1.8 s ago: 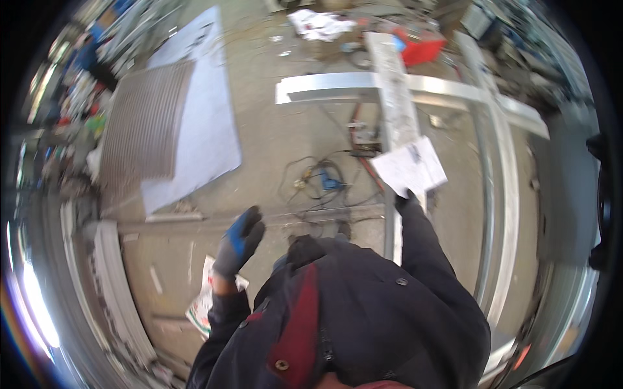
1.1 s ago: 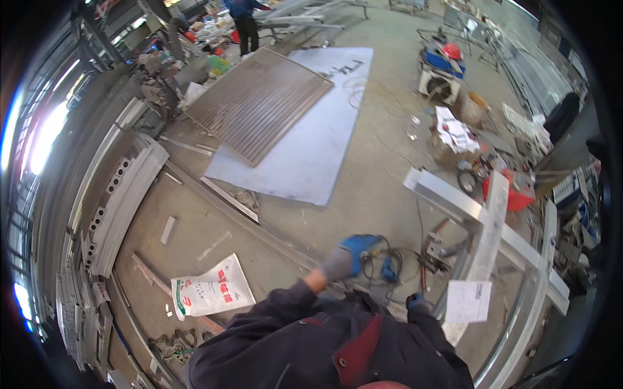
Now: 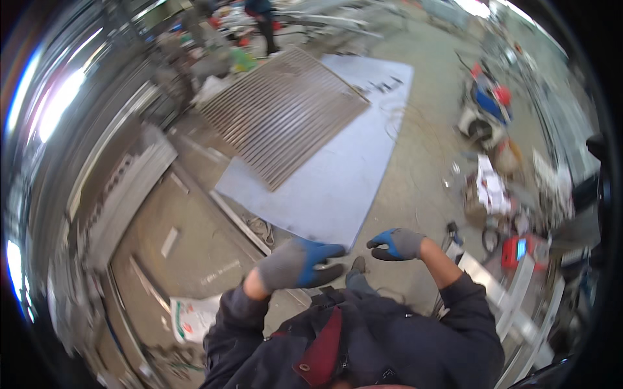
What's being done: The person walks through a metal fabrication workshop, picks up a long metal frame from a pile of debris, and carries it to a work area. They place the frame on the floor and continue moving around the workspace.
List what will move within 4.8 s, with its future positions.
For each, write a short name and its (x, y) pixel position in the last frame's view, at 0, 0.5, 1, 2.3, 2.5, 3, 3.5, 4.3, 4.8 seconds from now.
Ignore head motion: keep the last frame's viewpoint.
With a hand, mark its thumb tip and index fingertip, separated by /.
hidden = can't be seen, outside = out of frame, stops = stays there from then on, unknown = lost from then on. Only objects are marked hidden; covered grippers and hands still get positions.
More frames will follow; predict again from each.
left hand: (339, 273)/(339, 254) (340, 171)/(343, 162) (353, 97)/(362, 91) (343, 59)/(341, 60) (337, 59)/(335, 63) (341, 62)/(338, 66) (344, 62)/(339, 65) (372, 53)/(368, 57) (395, 43)/(392, 46)
right hand: (376, 254)/(372, 245) (395, 183)/(388, 178) (392, 121)/(393, 119) (356, 75)/(352, 77) (353, 73)/(349, 74) (354, 75)/(350, 76) (357, 77)/(353, 78) (378, 66)/(373, 68) (405, 63)/(404, 65)

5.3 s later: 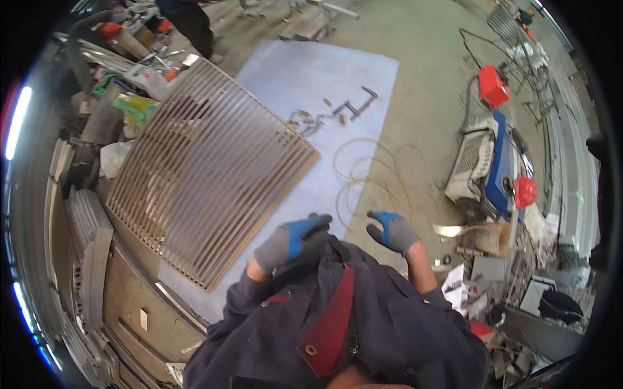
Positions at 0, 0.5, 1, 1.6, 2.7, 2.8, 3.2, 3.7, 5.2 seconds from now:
left hand: (324, 237)/(327, 221) (314, 161)/(319, 148) (307, 134)/(303, 128) (341, 121)/(330, 117) (309, 175)/(298, 164) (312, 175)/(302, 165) (334, 166)/(320, 153) (412, 150)/(397, 140) (344, 69)/(331, 72)
right hand: (370, 229)/(372, 215) (367, 181)/(370, 172) (359, 127)/(355, 121) (353, 118)/(343, 115) (348, 145)/(341, 139) (349, 144)/(341, 138) (372, 144)/(363, 137) (424, 141)/(413, 134) (362, 69)/(353, 68)

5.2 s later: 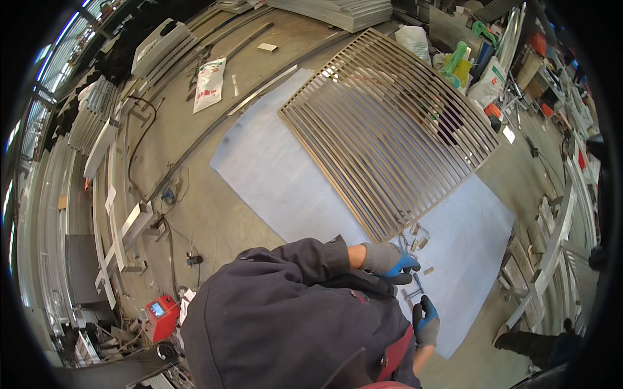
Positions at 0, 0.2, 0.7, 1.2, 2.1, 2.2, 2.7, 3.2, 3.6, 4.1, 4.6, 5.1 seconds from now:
left hand: (408, 280)/(415, 266) (438, 278)/(442, 264) (489, 290)/(498, 281) (536, 244)/(536, 243) (572, 169)/(571, 165) (574, 166)/(573, 164) (582, 152)/(580, 157) (582, 146)/(581, 151) (585, 140)/(586, 142) (580, 128)/(580, 131) (575, 109)/(574, 112) (570, 98)/(570, 100)
right hand: (418, 305)/(426, 298) (443, 301)/(449, 293) (484, 317)/(489, 311) (521, 281)/(519, 279) (564, 198)/(561, 199) (565, 193)/(562, 193) (571, 181)/(569, 184) (575, 170)/(572, 176) (578, 160)/(575, 163) (574, 145)/(572, 148) (573, 127)/(571, 131) (571, 115)/(569, 118)

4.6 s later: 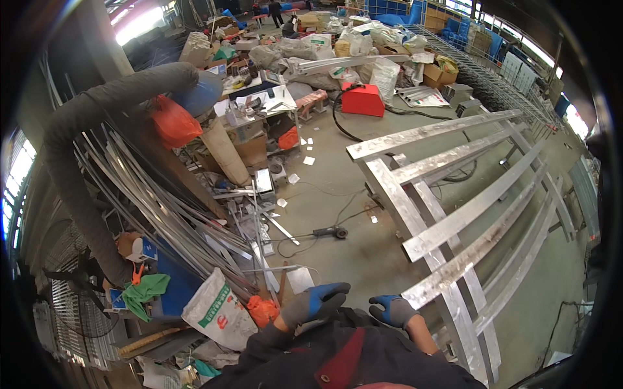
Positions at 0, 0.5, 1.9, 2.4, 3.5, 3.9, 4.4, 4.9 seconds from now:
left hand: (342, 298)/(345, 287) (302, 230)/(303, 223) (298, 84)/(307, 79) (313, 70)/(318, 72) (378, 52)/(384, 52) (390, 53)/(391, 54) (408, 48)/(410, 50) (420, 45)/(421, 47)
right hand: (372, 310)/(372, 301) (337, 233)/(338, 233) (326, 107)/(329, 110) (337, 102)/(339, 106) (389, 84)/(390, 89) (404, 124)/(405, 126) (429, 98)/(427, 100) (437, 101)/(436, 100)

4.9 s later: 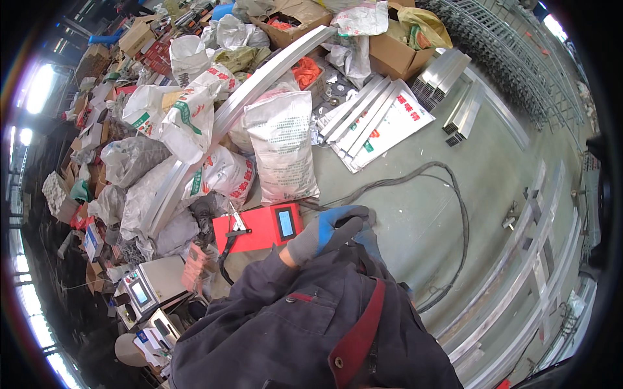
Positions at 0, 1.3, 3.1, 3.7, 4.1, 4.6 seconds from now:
white woven sack with small green text: (282, 146) (286, 132) (262, 169) (262, 138) stops
left hand: (358, 224)/(365, 212) (278, 105)/(271, 99) (264, 173)/(261, 175) (257, 152)/(250, 152) (253, 87)/(244, 88) (282, 62)/(275, 64)
right hand: (401, 280)/(399, 283) (418, 197)/(416, 203) (393, 143)/(394, 148) (363, 84)/(365, 91) (338, 53)/(340, 57) (318, 31)/(320, 36)

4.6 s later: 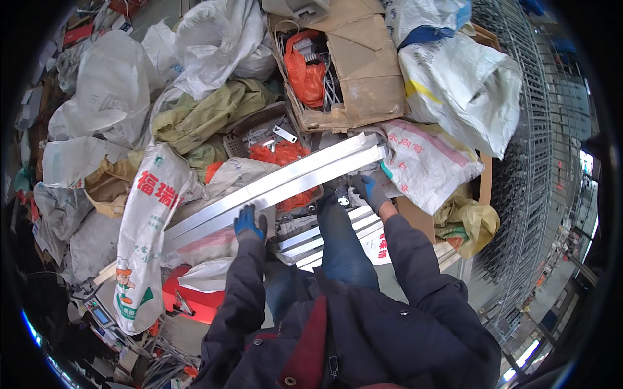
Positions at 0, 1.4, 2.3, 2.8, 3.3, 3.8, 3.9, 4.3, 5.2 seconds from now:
cast metal post cap with square ribbed base: (308, 49) (316, 93) (343, 150) (321, 170) (288, 189) (289, 181) (289, 177) (294, 132) (295, 57)
orange plastic bag: (305, 74) (305, 74) (305, 74) (305, 74) (305, 74) (305, 74) (305, 74) (305, 74) (310, 88)
left hand: (263, 218)/(252, 205) (251, 203)/(236, 194) (253, 199)/(239, 190) (276, 191)/(276, 172) (264, 182)/(287, 172) (266, 181)/(295, 180) (267, 183)/(295, 184) (271, 205)/(290, 206) (275, 229)/(286, 226)
right hand: (354, 179)/(351, 180) (320, 120)/(320, 108) (358, 172)/(356, 160) (344, 169)/(333, 162) (305, 187)/(300, 177) (304, 169)/(301, 171) (303, 166)/(301, 170) (314, 133)/(308, 136) (326, 96)/(332, 88)

